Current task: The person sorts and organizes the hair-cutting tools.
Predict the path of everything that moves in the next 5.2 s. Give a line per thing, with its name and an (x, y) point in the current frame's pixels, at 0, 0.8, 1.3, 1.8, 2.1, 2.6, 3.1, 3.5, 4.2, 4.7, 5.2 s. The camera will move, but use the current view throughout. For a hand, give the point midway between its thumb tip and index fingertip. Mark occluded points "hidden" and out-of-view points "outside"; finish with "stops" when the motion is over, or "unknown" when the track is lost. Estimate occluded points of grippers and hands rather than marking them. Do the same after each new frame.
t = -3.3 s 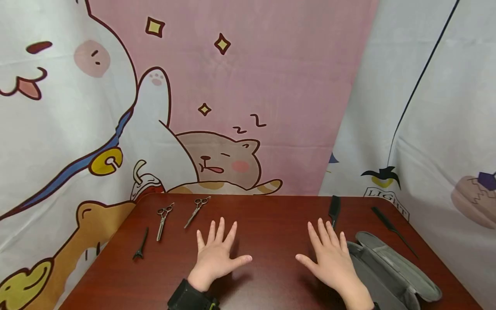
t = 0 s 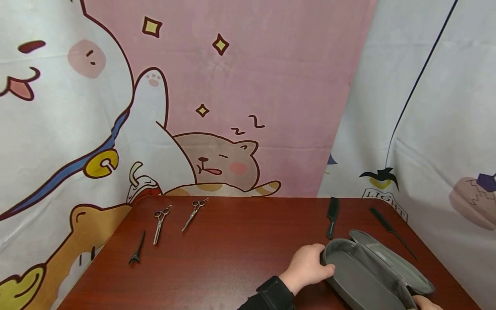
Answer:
gray zippered tool case: (376, 275) (349, 259) (312, 244) (285, 236) (274, 235) (262, 235) stops
left hand: (335, 261) (307, 247) (277, 239) (253, 237) (243, 239) (231, 243) (230, 244) (230, 245) (230, 244) (230, 242) (216, 224)

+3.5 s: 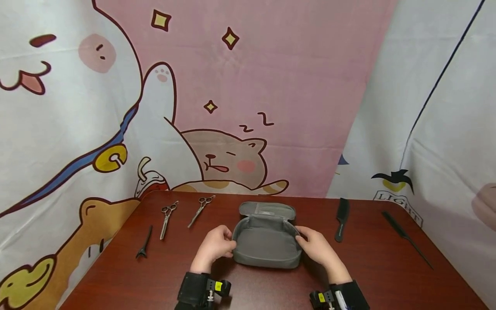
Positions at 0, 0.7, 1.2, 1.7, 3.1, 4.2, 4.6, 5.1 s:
left hand: (236, 244) (235, 243) (236, 242) (222, 222) (202, 211) (197, 221) stops
right hand: (298, 234) (300, 234) (299, 234) (301, 229) (297, 223) (277, 228) (274, 230) (268, 229)

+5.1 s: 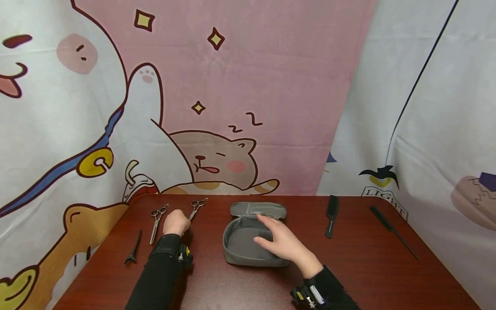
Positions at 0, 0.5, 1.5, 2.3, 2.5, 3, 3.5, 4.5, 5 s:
silver hair-cutting scissors: (193, 213) (197, 214) (208, 199) (237, 206) (243, 209) (252, 212) (253, 214) (256, 217) (255, 220)
left hand: (186, 225) (189, 231) (205, 221) (233, 229) (238, 232) (246, 237) (249, 240) (251, 231) (245, 216)
right hand: (259, 229) (256, 229) (252, 217) (249, 213) (250, 211) (251, 214) (251, 219) (254, 219) (257, 223)

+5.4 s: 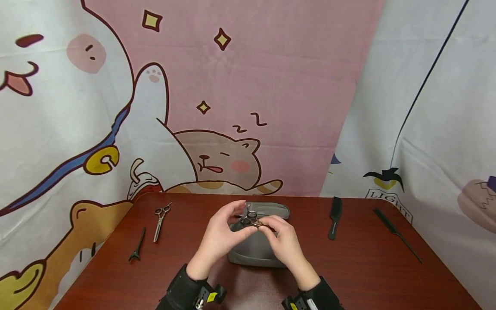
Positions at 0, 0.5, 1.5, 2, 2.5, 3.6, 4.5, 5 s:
silver hair-cutting scissors: (257, 223) (257, 226) (256, 230) (255, 229) (249, 225) (232, 219) (224, 218) (220, 217)
left hand: (253, 216) (253, 220) (251, 227) (248, 226) (237, 221) (219, 216) (211, 216) (207, 217)
right hand: (260, 227) (259, 230) (258, 233) (257, 233) (261, 227) (280, 217) (293, 208) (293, 207)

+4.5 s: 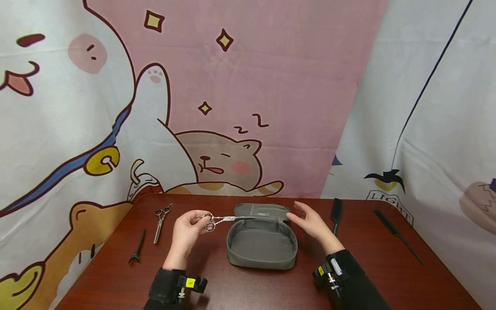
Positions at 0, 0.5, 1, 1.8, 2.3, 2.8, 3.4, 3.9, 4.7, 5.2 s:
gray zippered tool case: (262, 238) (262, 238) (262, 238) (262, 236) (262, 232) (262, 229) stops
silver hair-cutting scissors: (226, 220) (221, 219) (218, 220) (217, 219) (217, 216) (217, 212) (218, 209) (220, 204) (223, 200) (226, 199)
left hand: (212, 217) (208, 219) (205, 220) (203, 220) (203, 218) (203, 215) (204, 213) (205, 208) (209, 202) (212, 201)

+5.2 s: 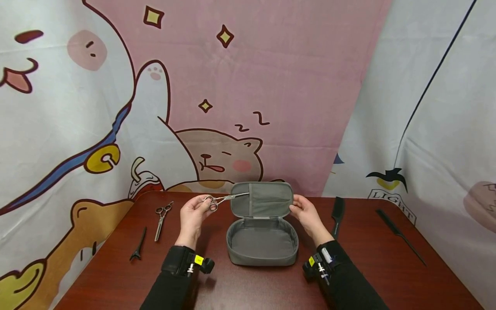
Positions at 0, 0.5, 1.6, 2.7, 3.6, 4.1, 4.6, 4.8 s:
silver hair-cutting scissors: (226, 198) (227, 196) (236, 196) (243, 196) (248, 199) stops
left hand: (213, 199) (214, 196) (225, 194) (231, 193) (242, 195) stops

